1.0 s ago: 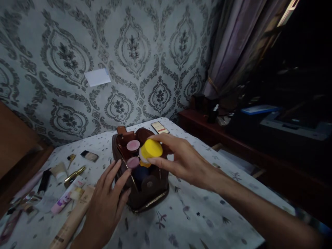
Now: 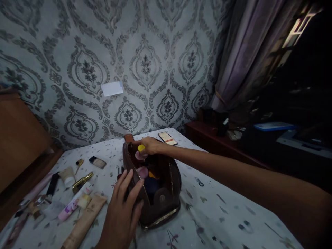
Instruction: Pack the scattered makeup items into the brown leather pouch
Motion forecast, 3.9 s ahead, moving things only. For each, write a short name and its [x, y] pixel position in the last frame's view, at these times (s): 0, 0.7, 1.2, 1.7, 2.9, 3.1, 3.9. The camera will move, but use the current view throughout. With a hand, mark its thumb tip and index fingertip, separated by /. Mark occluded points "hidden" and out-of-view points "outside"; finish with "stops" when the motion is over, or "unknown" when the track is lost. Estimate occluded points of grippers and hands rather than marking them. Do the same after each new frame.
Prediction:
left hand: [134, 197]/[143, 180] [134, 197]/[143, 180] [134, 198]/[142, 180] [134, 198]/[143, 180] [135, 198]/[144, 181] [133, 202]/[137, 181] [113, 229]/[121, 220]
right hand: [143, 155]/[142, 148] [141, 156]/[135, 146] [146, 151]/[142, 149] [153, 154]/[150, 159] outside outside outside

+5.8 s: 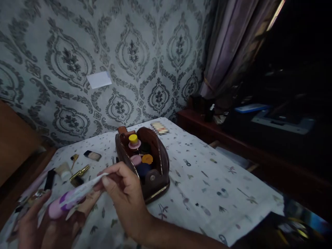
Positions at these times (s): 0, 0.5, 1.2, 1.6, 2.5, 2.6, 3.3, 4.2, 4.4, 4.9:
pink and purple tube: [75, 196] [115, 147] [143, 130] [148, 122] [131, 144] [131, 145] [131, 147] [130, 148] [130, 148] hidden
right hand: [101, 177]/[102, 177] [141, 149]/[136, 149] [168, 139]/[162, 135] [159, 116]/[159, 122] [132, 138]/[132, 141] [134, 139]/[132, 143] [135, 141]/[131, 144] [141, 181]/[137, 186] [128, 239]/[135, 237] [104, 243]/outside

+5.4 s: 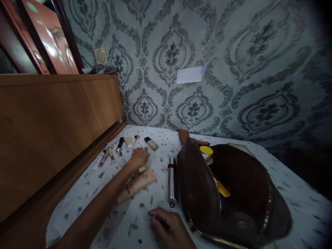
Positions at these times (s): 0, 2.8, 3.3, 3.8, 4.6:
short beige tube with white cap: [129, 143] [203, 152] [193, 153] [198, 156] [206, 163]
left hand: [149, 157]/[147, 151] [211, 183]/[208, 187] [209, 182]/[206, 186] unknown
right hand: [153, 219]/[147, 221] [228, 152]/[224, 148] [213, 160]/[207, 155] [217, 163]/[209, 153] [220, 160]/[209, 149]

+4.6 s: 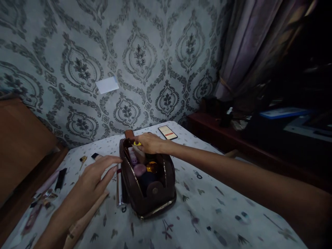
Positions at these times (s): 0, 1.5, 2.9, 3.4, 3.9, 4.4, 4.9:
cream jar with gold lid: hidden [84, 195] [125, 235] [145, 234] [145, 241] [156, 218] [161, 182]
brown leather pouch: [148, 177] [148, 177] [148, 177] [148, 177] [148, 177] [148, 177] [146, 169]
left hand: [117, 165]/[123, 162] [76, 231]/[86, 213] [112, 225]/[116, 207] [130, 222]/[139, 202] [129, 202]/[140, 180] stops
right hand: [140, 148]/[134, 143] [92, 221]/[87, 221] outside/[118, 222] outside/[133, 222] [147, 239]/[135, 239] [157, 226]/[147, 202] [163, 191]/[154, 173]

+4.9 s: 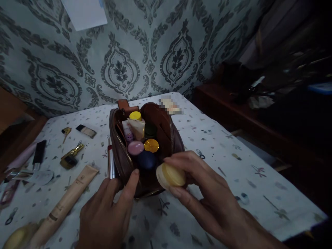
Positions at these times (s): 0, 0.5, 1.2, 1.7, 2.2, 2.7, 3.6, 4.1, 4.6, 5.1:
cream jar with gold lid: [171, 176] [177, 182] [155, 154] hidden hidden hidden [159, 157] stops
left hand: [124, 193]/[136, 171] [138, 200]/[151, 185] [138, 200]/[149, 185] [134, 203]/[149, 186] [131, 204]/[147, 188] [131, 204]/[147, 188] [128, 206]/[145, 184] [137, 205]/[146, 183] [144, 199]/[147, 179] [145, 196]/[149, 177]
right hand: [172, 187]/[162, 163] [181, 192]/[176, 157] [152, 159]/[146, 152] [159, 158]/[158, 157] [162, 162]/[152, 152] [159, 161]/[150, 155] [151, 139]/[155, 144] [116, 143]/[130, 150] [65, 172]/[74, 174] [53, 170]/[65, 162]

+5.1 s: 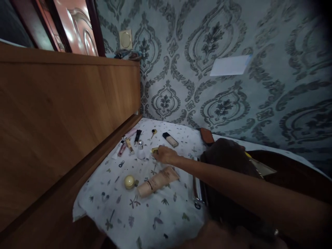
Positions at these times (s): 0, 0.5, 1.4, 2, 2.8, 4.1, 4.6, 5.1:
black and gold round jar: [156, 153] [148, 154] [177, 180] [180, 202] [180, 207] [177, 208] [175, 208] [166, 200]
clear bottle with silver cap: [141, 150] [141, 150] [141, 150] [141, 150] [141, 150] hidden [146, 151] [191, 163]
right hand: [153, 154]/[157, 153] [145, 153]/[150, 151] [182, 191]/[181, 164] [180, 214]/[179, 191] [176, 220]/[178, 200] [174, 220]/[173, 202] [174, 222]/[175, 200] [166, 213]/[167, 194]

